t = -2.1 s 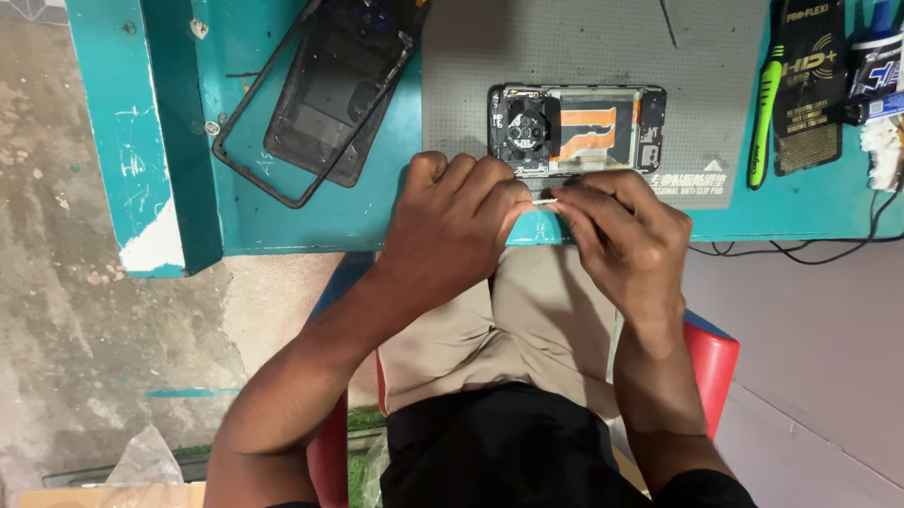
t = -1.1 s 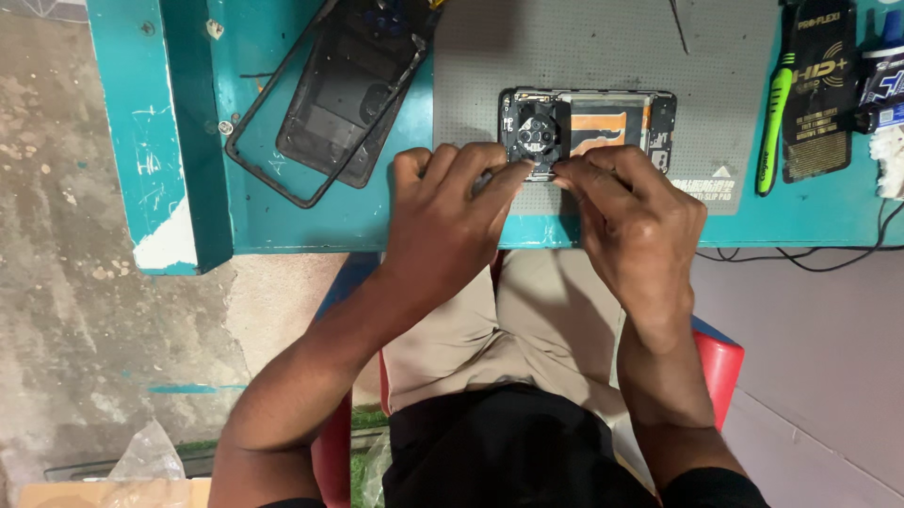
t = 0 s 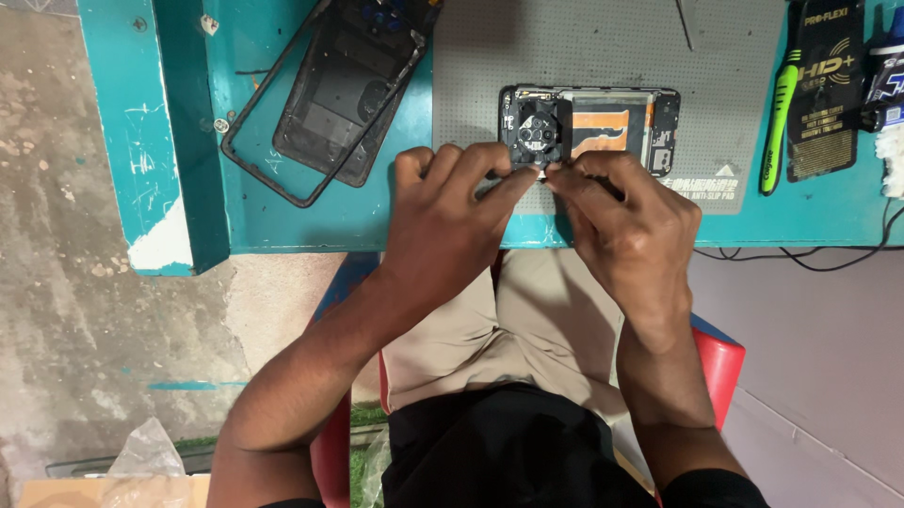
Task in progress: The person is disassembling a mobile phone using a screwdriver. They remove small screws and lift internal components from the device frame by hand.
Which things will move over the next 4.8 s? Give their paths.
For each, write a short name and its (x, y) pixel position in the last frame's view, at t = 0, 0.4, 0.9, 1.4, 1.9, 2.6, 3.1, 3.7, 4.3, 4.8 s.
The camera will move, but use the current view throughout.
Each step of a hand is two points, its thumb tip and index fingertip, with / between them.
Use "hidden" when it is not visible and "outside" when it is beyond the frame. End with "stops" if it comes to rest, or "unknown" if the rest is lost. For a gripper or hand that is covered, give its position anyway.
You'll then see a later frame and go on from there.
small silver strip: (542, 175) (541, 176) (538, 175) (547, 193) hidden hidden hidden hidden hidden hidden
black and orange screwdriver: hidden hidden hidden hidden (810, 269) (630, 175) (608, 186) (592, 189) (595, 187) (567, 175)
left hand: (500, 193)/(527, 170) (506, 199)/(524, 175) (510, 189)/(513, 187) (512, 206)/(533, 185) (504, 211)/(516, 192) (502, 198)/(480, 172) (500, 197)/(485, 156) stops
right hand: (560, 186)/(557, 173) (551, 190)/(555, 179) (557, 190)/(555, 181) (568, 195)/(569, 188) (742, 264)/(863, 235) (592, 179)/(729, 123) (563, 194)/(675, 146) (541, 201)/(638, 147) (540, 199)/(643, 144) (528, 192)/(617, 114)

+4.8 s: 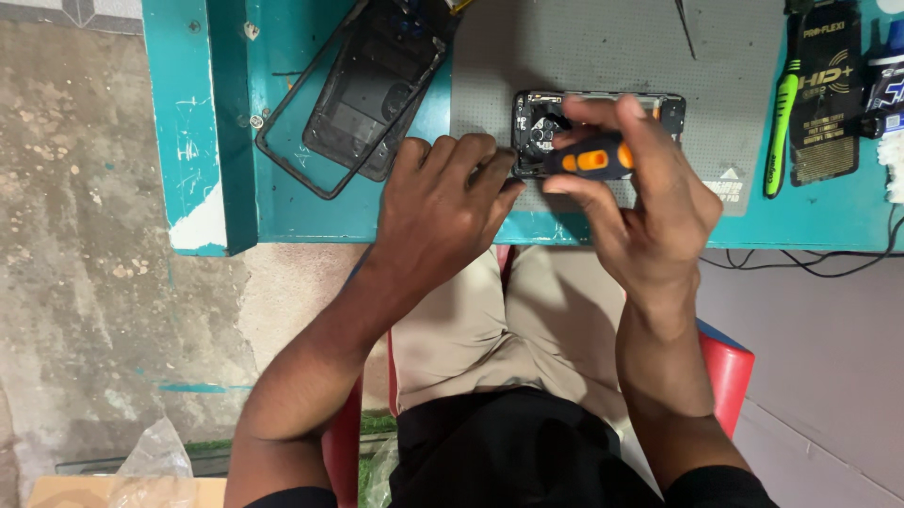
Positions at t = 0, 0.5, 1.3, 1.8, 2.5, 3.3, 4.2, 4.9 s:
black and orange screwdriver: (583, 159) (574, 146) (554, 142) (562, 142) (564, 142) (556, 143) (571, 137) (565, 137)
left hand: (515, 193)/(505, 155) (511, 185)/(511, 154) (499, 175)/(517, 144) (498, 169)/(509, 139) (493, 165)/(508, 136) stops
right hand: (546, 180)/(629, 99) (531, 169)/(606, 101) (532, 165)/(578, 108) (534, 165)/(582, 99) (545, 167)/(584, 97) (543, 170)/(574, 105) (546, 180)/(596, 106) (544, 167)/(596, 98)

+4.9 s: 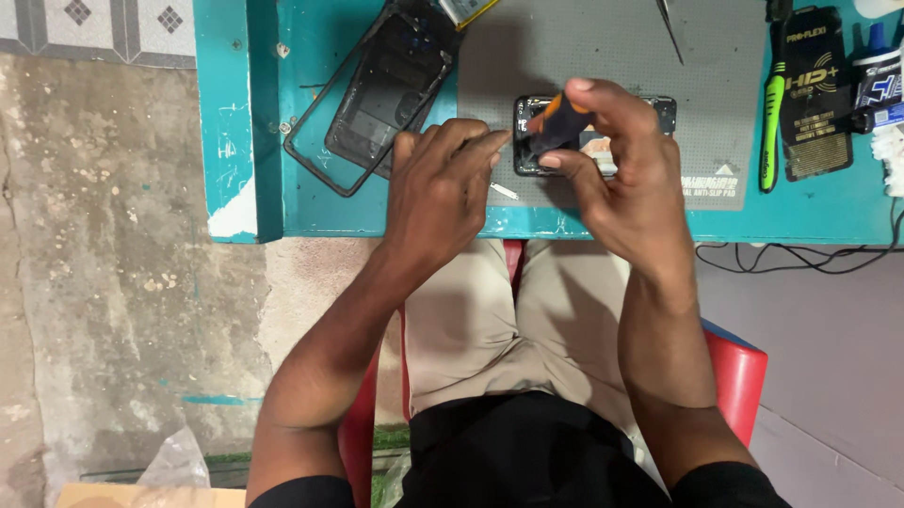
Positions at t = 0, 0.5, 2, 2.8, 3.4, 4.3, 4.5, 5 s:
left hand: (495, 159)/(506, 133) (494, 160)/(508, 136) (507, 173)/(520, 149) (507, 172)/(520, 154) (514, 170)/(524, 152) (527, 166)/(518, 158) (522, 162)/(519, 154) (519, 168)/(524, 158)
right hand: (541, 158)/(579, 89) (538, 165)/(573, 106) (533, 136)/(554, 93) (537, 139)/(548, 90) (545, 132)/(555, 86) (537, 172)/(561, 110) (523, 153)/(558, 85) (514, 177)/(557, 87)

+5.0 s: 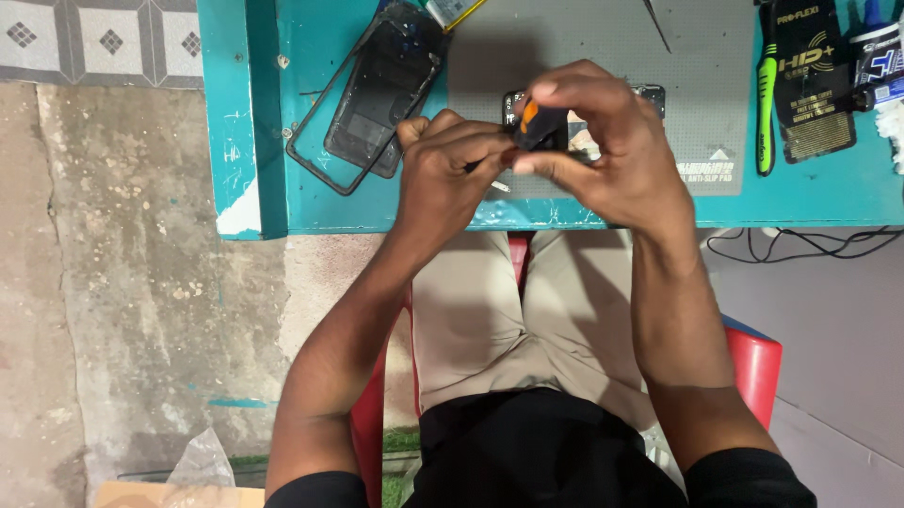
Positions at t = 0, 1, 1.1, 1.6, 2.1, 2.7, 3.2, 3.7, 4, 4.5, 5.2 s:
black and orange screwdriver: (537, 121) (540, 119) (538, 123) (537, 122) (662, 108) (732, 209) (699, 206) (653, 187) (634, 176) (628, 159) (586, 143)
opened mobile phone: (583, 127) (583, 127) (583, 127) (583, 127) (584, 138) (619, 147) (603, 138) (595, 129) (584, 130) (570, 126) (564, 125)
left hand: (512, 157)/(516, 147) (521, 159)/(514, 154) (522, 160)/(516, 155) (516, 161)/(513, 153) (513, 183)/(504, 122) (547, 218)/(520, 129) (533, 199)/(516, 122) (530, 186)/(519, 116) (526, 181)/(515, 117) (517, 174)/(505, 118) (512, 178)/(503, 117)
right hand: (499, 160)/(525, 68) (517, 120)/(532, 63) (532, 125)/(531, 72) (509, 147)/(535, 72) (610, 137)/(732, 74) (690, 243)/(700, 180) (639, 213)/(801, 209) (656, 205)/(668, 158) (656, 186)/(601, 163) (585, 165)/(703, 136) (554, 171)/(583, 114)

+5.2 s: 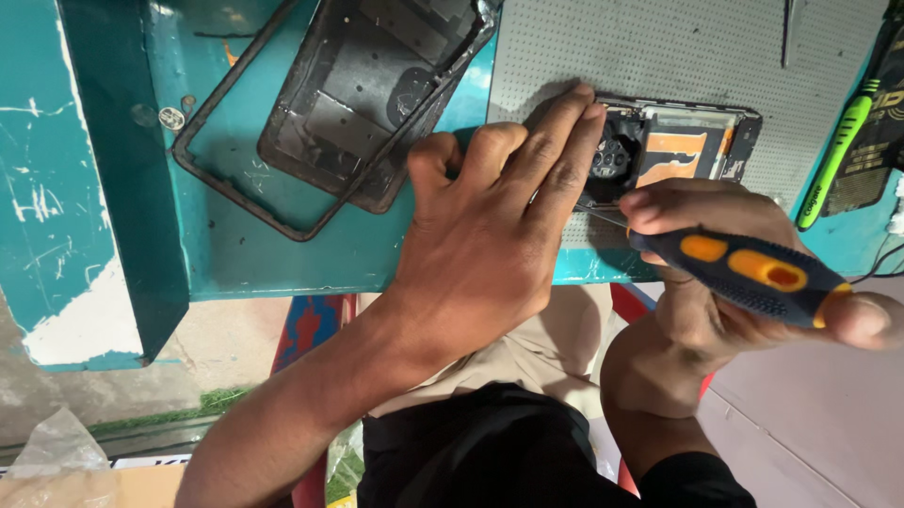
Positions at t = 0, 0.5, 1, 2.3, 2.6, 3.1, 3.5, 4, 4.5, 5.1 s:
black and orange screwdriver: (723, 262) (719, 253) (717, 248) (716, 250) (718, 245) (723, 235) (719, 242) (726, 242) (718, 241) (731, 243)
right hand: (641, 263)/(740, 214) (635, 239)/(837, 239) (624, 231)/(861, 257) (612, 250)/(849, 280) (622, 236)/(867, 267) (623, 234)/(854, 269) (617, 229)/(843, 271) (633, 238)/(883, 258) (623, 226)/(851, 263) (613, 242)/(853, 271)

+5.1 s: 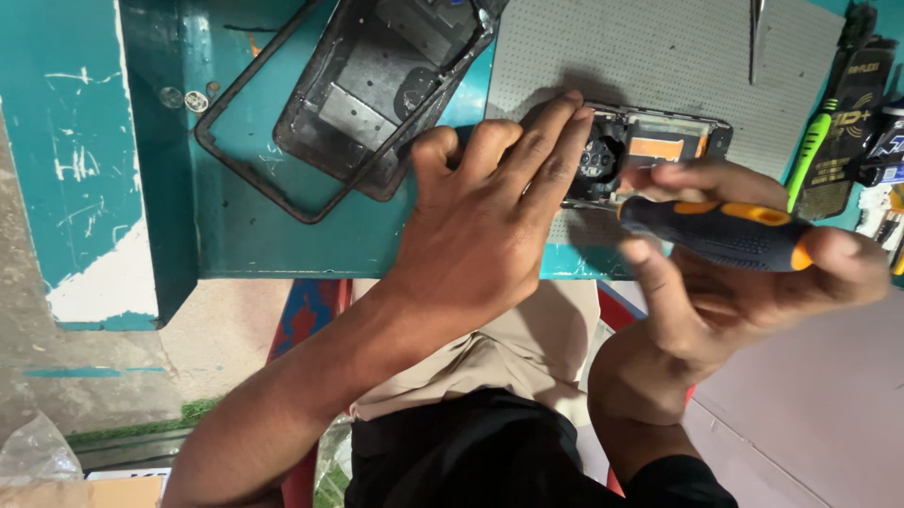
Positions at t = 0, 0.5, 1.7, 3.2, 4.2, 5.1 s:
black and orange screwdriver: (701, 229) (702, 227) (753, 204) (777, 182) (780, 183) (780, 175)
opened mobile phone: (638, 158) (638, 158) (655, 162) (665, 165) stops
black motherboard cover: (600, 157) (600, 157) (564, 112) (571, 112) (584, 119) (568, 107)
left hand: (543, 198)/(572, 111) (543, 199)/(578, 109) (573, 226)/(583, 158) (574, 217)/(592, 156) (588, 234)/(623, 172) (578, 231)/(607, 168)
right hand: (599, 235)/(800, 243) (602, 236)/(800, 227) (667, 192)/(877, 233) (674, 194)/(900, 166) (695, 211)/(883, 172) (664, 189)/(903, 170)

